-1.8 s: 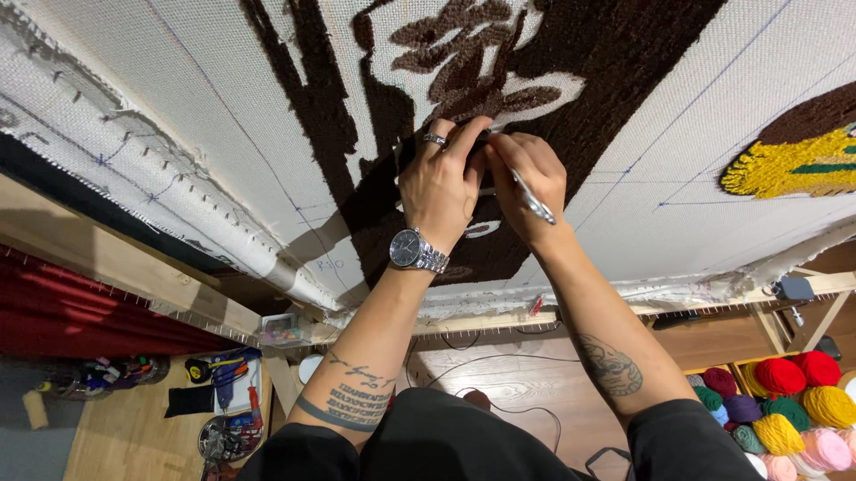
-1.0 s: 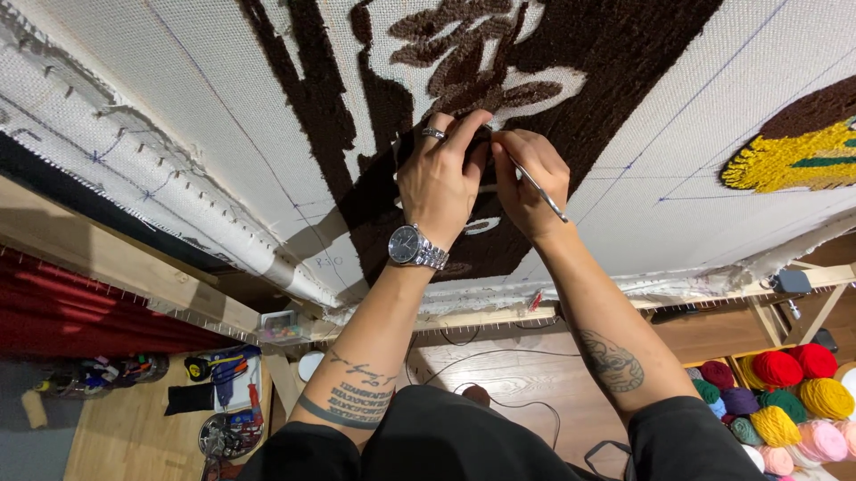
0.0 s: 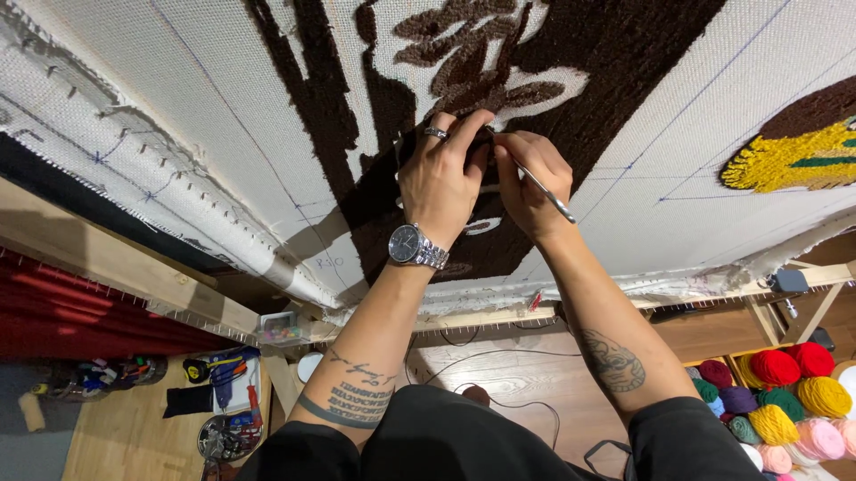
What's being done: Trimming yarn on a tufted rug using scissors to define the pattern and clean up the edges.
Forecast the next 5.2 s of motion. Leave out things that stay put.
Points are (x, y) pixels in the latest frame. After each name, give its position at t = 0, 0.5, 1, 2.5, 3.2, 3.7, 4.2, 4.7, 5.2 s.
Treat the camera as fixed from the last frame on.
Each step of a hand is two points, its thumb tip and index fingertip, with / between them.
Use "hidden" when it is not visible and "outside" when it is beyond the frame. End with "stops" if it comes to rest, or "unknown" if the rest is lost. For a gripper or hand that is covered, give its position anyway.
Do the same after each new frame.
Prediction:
small silver scissors: (535, 179) (535, 177) (540, 178) (542, 178) (546, 180) (544, 177) (614, 205) (557, 199) (550, 191)
left hand: (472, 161)/(489, 115) (474, 164)/(487, 116) (474, 163)/(489, 116) (479, 152)/(488, 116) (485, 154)/(489, 116) (479, 161)/(490, 117) (491, 162)/(497, 128) (493, 171)/(511, 117) (492, 173)/(508, 122)
right hand: (498, 146)/(497, 135) (496, 141)/(494, 133) (500, 147)/(498, 136) (511, 150)/(507, 138) (515, 152)/(508, 142) (511, 148)/(505, 140) (585, 176)/(573, 169) (521, 164)/(518, 154) (510, 151)/(510, 140)

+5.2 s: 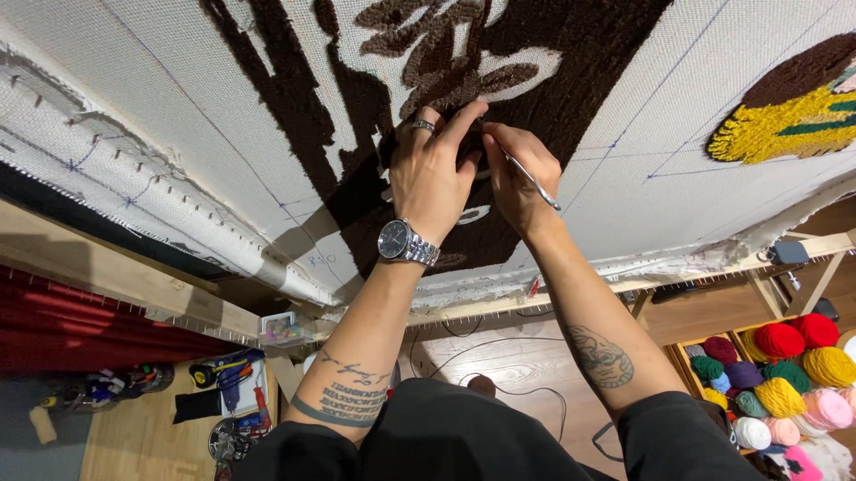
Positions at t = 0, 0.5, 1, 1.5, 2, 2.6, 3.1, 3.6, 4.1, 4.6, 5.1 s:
small silver scissors: (527, 174) (526, 172) (535, 159) (610, 135) (608, 117) (614, 123) (636, 197) (628, 218) (610, 236) (567, 235) (543, 227)
left hand: (470, 160)/(481, 107) (470, 161)/(480, 108) (475, 164)/(482, 106) (467, 147)/(460, 145) (410, 126)/(357, 77) (398, 151)/(328, 107) (401, 196)/(359, 155) (417, 215)/(390, 174) (432, 243)/(418, 201) (472, 197)/(474, 177) (470, 179)/(461, 176)
right hand: (485, 136)/(483, 125) (487, 137)/(483, 128) (494, 132)/(488, 122) (576, 113)/(548, 118) (593, 97)/(560, 108) (602, 102)/(564, 111) (629, 174)/(599, 178) (619, 196)/(593, 200) (598, 215)/(575, 222) (539, 215)/(534, 217) (515, 208)/(513, 210)

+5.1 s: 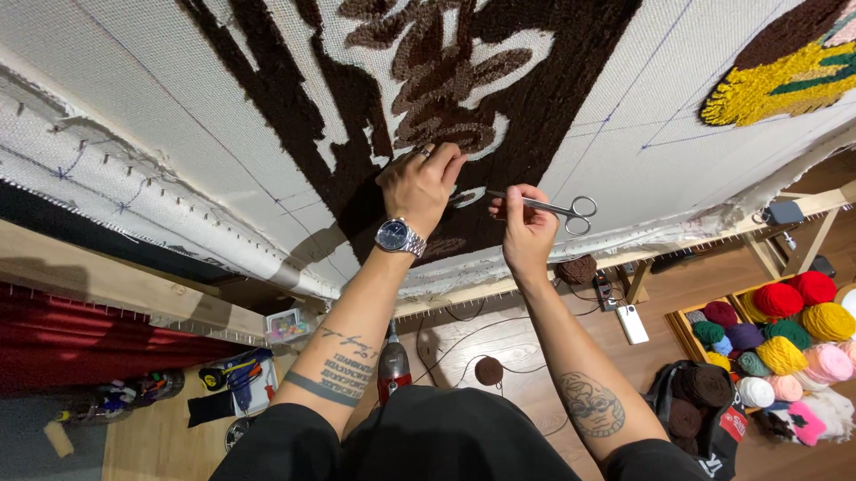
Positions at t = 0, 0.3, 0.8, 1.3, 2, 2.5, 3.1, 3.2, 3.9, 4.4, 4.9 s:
small silver scissors: (542, 206) (538, 197) (502, 196) (495, 195) (492, 195) (490, 197) (492, 198) (492, 199) (499, 193) stops
left hand: (465, 163)/(455, 160) (459, 164)/(456, 155) (452, 167)/(453, 151) (452, 166)/(453, 152) (448, 163)/(452, 152) (445, 163)/(452, 155) (451, 166)/(456, 157) (449, 166)/(458, 157) (453, 167)/(458, 158) stops
right hand: (513, 189)/(510, 191) (506, 180)/(504, 174) (473, 178)/(470, 172) (464, 171)/(464, 162) (461, 169)/(461, 164) (460, 169)/(458, 164) (462, 169)/(461, 163) (463, 171)/(461, 163) (473, 172)/(469, 165) stops

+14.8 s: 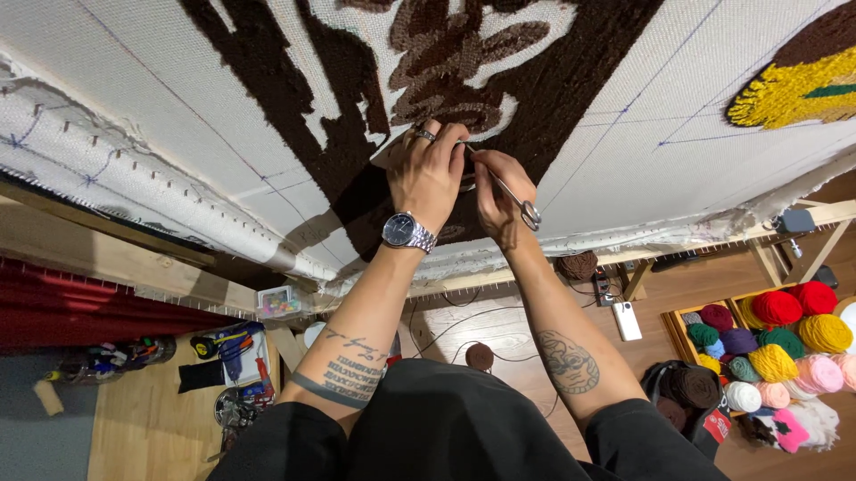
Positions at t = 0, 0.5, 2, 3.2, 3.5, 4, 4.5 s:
small silver scissors: (507, 188) (502, 186) (544, 199) (544, 203) (548, 202) (546, 200) (553, 211)
left hand: (461, 147)/(463, 139) (455, 153)/(463, 136) (467, 163)/(462, 166) (483, 171)/(469, 168) (465, 179)/(462, 180) (438, 220)/(436, 221) (445, 218)/(437, 221)
right hand: (477, 160)/(473, 151) (472, 154)/(468, 149) (513, 171)/(504, 165) (512, 177)/(503, 173) (514, 175)/(505, 171) (515, 173)/(505, 170) (529, 184)/(508, 188)

